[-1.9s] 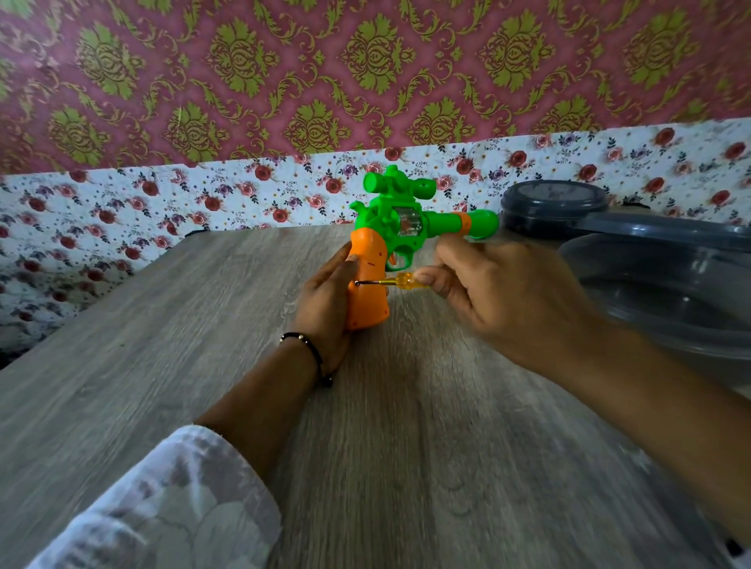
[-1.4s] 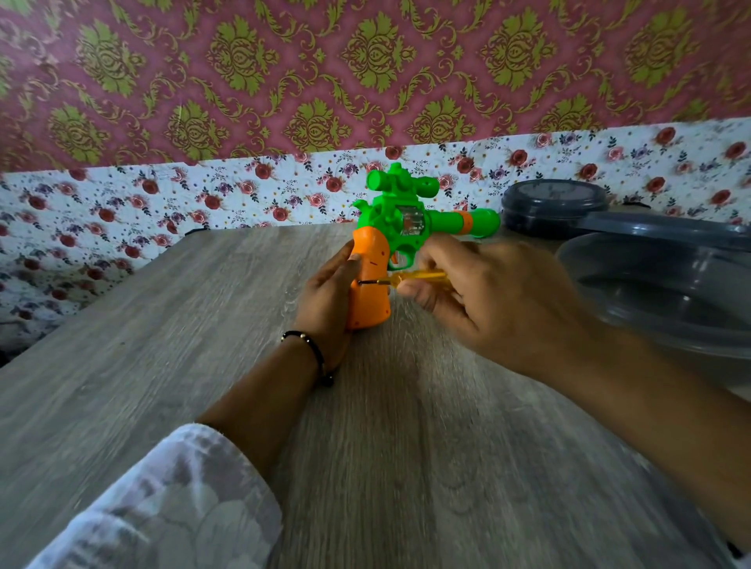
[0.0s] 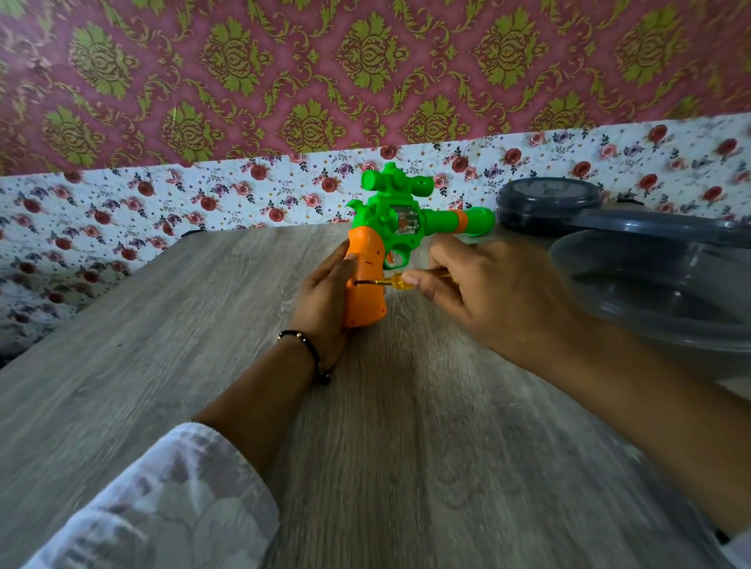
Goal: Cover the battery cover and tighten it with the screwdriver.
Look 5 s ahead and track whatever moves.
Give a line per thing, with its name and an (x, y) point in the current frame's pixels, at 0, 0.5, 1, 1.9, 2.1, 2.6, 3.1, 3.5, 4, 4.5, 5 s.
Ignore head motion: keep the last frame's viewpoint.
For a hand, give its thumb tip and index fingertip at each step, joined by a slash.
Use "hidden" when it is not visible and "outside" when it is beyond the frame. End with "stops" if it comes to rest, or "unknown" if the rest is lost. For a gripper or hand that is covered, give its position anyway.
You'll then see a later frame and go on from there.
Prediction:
left hand: (353, 256)/(352, 241) (352, 257)/(352, 241) (338, 244)/(352, 239) (333, 242)/(352, 238) (340, 240)/(359, 238) (337, 236)/(360, 239) (339, 238)/(362, 238) (346, 234)/(352, 240) (351, 231)/(354, 239) (336, 241)/(362, 241) (339, 237)/(350, 240)
right hand: (404, 273)/(438, 277) (403, 278)/(429, 277) (398, 282)/(427, 281) (402, 273)/(418, 266) (399, 282)/(418, 260) (394, 288)/(400, 249) (394, 288)/(415, 264) (405, 296)/(406, 271) (402, 292)/(406, 264) (401, 290)/(405, 265) (398, 297)/(394, 254)

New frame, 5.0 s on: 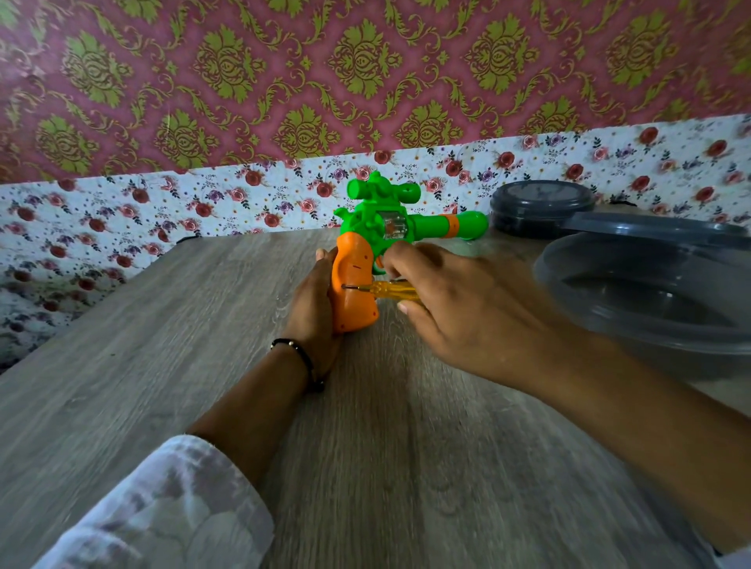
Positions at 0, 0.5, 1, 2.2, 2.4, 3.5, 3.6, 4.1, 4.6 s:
right hand: (390, 305)/(385, 262) (384, 309)/(390, 268) (386, 304)/(395, 274) (384, 297)/(389, 272) (387, 290)/(401, 273) (379, 301)/(386, 261) (377, 299)/(387, 262) (377, 308)/(382, 267) (386, 297)/(389, 258)

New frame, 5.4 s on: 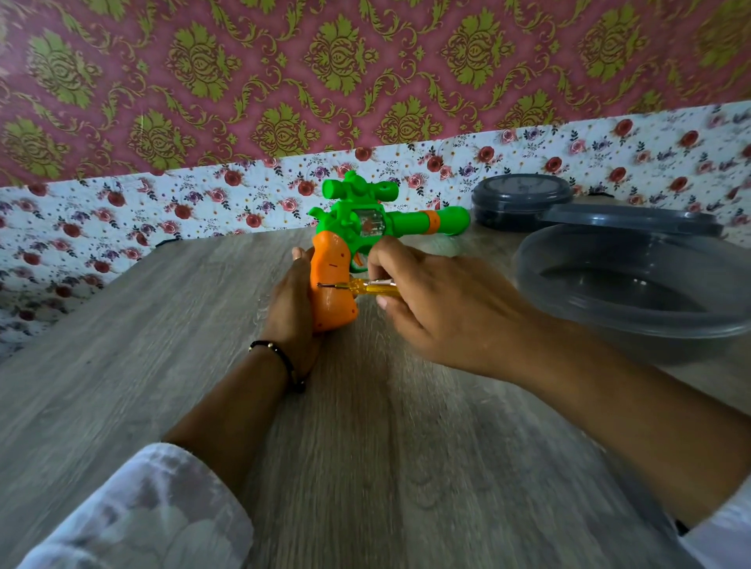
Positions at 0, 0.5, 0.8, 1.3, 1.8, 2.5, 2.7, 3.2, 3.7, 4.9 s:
green and orange toy gun: (350, 230) (355, 229) (356, 230) (353, 230) (356, 230) (358, 228) (360, 228) (358, 228) (356, 229) (369, 228)
yellow screwdriver: (370, 286) (371, 285) (372, 284) (369, 293) (372, 285) (375, 283) (373, 286) (377, 288) (367, 297) (378, 304)
left hand: (303, 248)/(333, 247) (308, 245)/(331, 247) (311, 241)/(331, 244) (306, 246)/(338, 251) (314, 241)/(332, 244) (315, 239)/(334, 246) (314, 239)/(335, 239) (313, 261)/(318, 246) (317, 255)/(316, 237) (332, 260)/(330, 238)
right hand: (371, 292)/(372, 271) (370, 302)/(366, 252) (369, 289)/(389, 272) (370, 301)/(384, 281) (368, 289)/(384, 276) (361, 299)/(372, 267) (369, 293)/(378, 275) (375, 294)/(362, 273) (371, 291)/(378, 306) (363, 301)/(361, 296)

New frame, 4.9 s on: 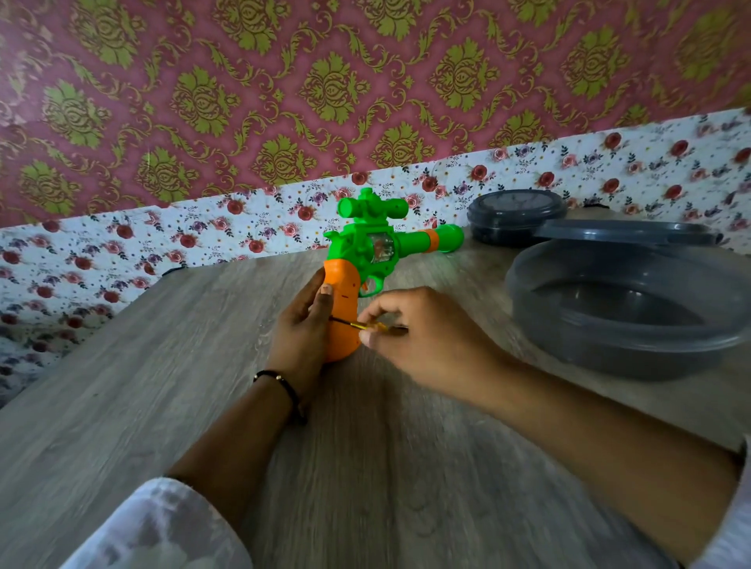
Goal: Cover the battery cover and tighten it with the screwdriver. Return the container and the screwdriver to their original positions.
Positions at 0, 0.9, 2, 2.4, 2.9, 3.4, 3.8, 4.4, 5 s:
green and orange toy gun: (363, 252) (367, 254) (376, 254) (372, 254) (379, 256) (377, 253) (372, 255) (328, 289) (328, 292)
yellow screwdriver: (372, 327) (368, 329) (372, 333) (380, 336) (392, 342) (362, 334) (356, 338) (403, 327) (513, 214)
left hand: (328, 285)/(326, 263) (341, 282)/(341, 261) (346, 284)/(337, 257) (336, 288)/(330, 258) (342, 288)/(336, 254) (345, 290)/(334, 254) (334, 289)/(330, 255) (337, 320)/(329, 331) (436, 319)/(413, 276)
right hand: (356, 326)/(355, 321) (374, 329)/(366, 326) (376, 328)/(369, 329) (377, 337)/(376, 311) (386, 345)/(395, 346) (398, 352)/(392, 355) (360, 344)/(368, 347) (391, 296)/(373, 321) (487, 217)/(501, 209)

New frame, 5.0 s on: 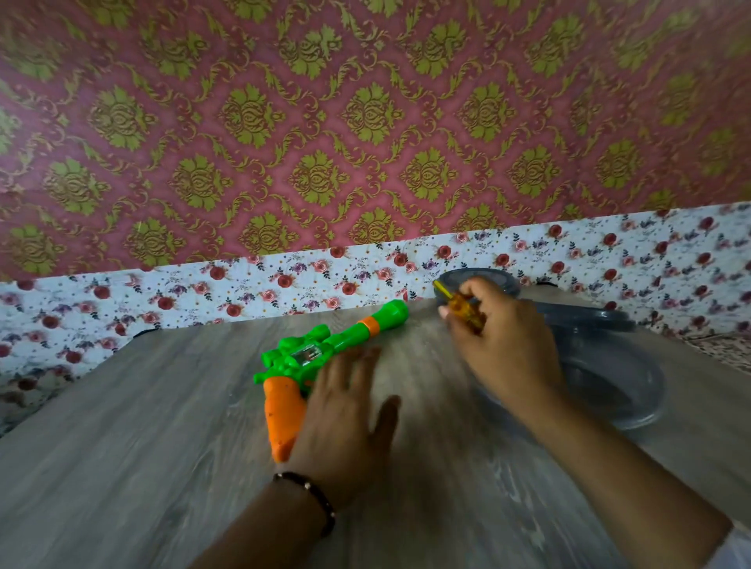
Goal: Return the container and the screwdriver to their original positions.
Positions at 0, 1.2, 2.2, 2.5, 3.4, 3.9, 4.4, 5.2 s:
yellow screwdriver: (460, 306) (569, 261) (589, 305) (587, 311) (556, 320) (557, 317) (569, 318) (578, 327)
large round plastic container: (593, 375) (544, 407) (542, 413) (550, 415) (499, 454) (496, 460) (494, 449) (449, 404)
large round grey lid: (573, 316) (547, 341) (526, 353) (516, 354) (496, 379) (494, 381) (492, 372) (443, 338)
left hand: (396, 396)/(378, 353) (481, 407)/(470, 367) (561, 445)/(537, 358) (545, 429)/(536, 375) (463, 319)/(438, 313) (528, 320)/(501, 315) (466, 314)/(446, 324) (378, 329)/(361, 323)
right hand: (439, 307)/(451, 302) (547, 275)/(537, 278) (583, 323)/(590, 324) (591, 338)/(595, 330) (546, 327)/(554, 329) (547, 327)/(551, 334) (551, 319)/(550, 325) (546, 321)/(550, 332)

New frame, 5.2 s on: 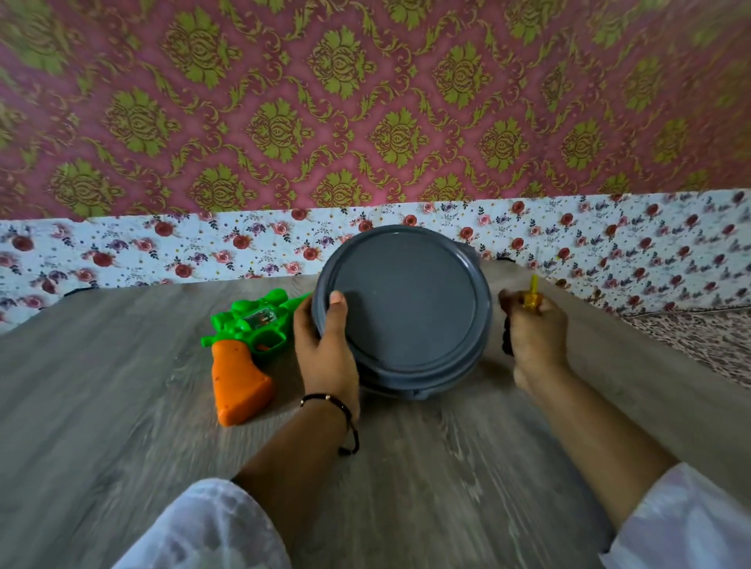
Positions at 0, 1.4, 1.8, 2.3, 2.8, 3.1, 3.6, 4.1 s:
yellow screwdriver: (532, 298) (535, 282) (583, 315) (580, 315) (606, 294) (680, 212) (584, 203) (110, 141)
large round plastic container: (405, 370) (366, 347) (368, 348) (367, 350) (364, 302) (305, 240) (191, 232) outside
large round grey lid: (402, 305) (359, 295) (361, 290) (362, 291) (361, 252) (301, 191) (192, 191) outside
small grey lidded container: (469, 255) (474, 257) (513, 286) (503, 280) (511, 212) (556, 87) (457, 79) outside
left hand: (336, 293)/(319, 286) (305, 296)/(288, 297) (300, 298)/(284, 292) (299, 302)/(287, 297) (287, 254)/(274, 259) (209, 174)/(201, 189) (70, 177)/(70, 173) outside
right hand: (502, 292)/(505, 302) (507, 264)/(512, 283) (548, 296)/(546, 313) (549, 294)/(543, 317) (569, 287)/(573, 301) (615, 217)/(614, 221) (528, 208)/(526, 213) (89, 159)/(55, 155)

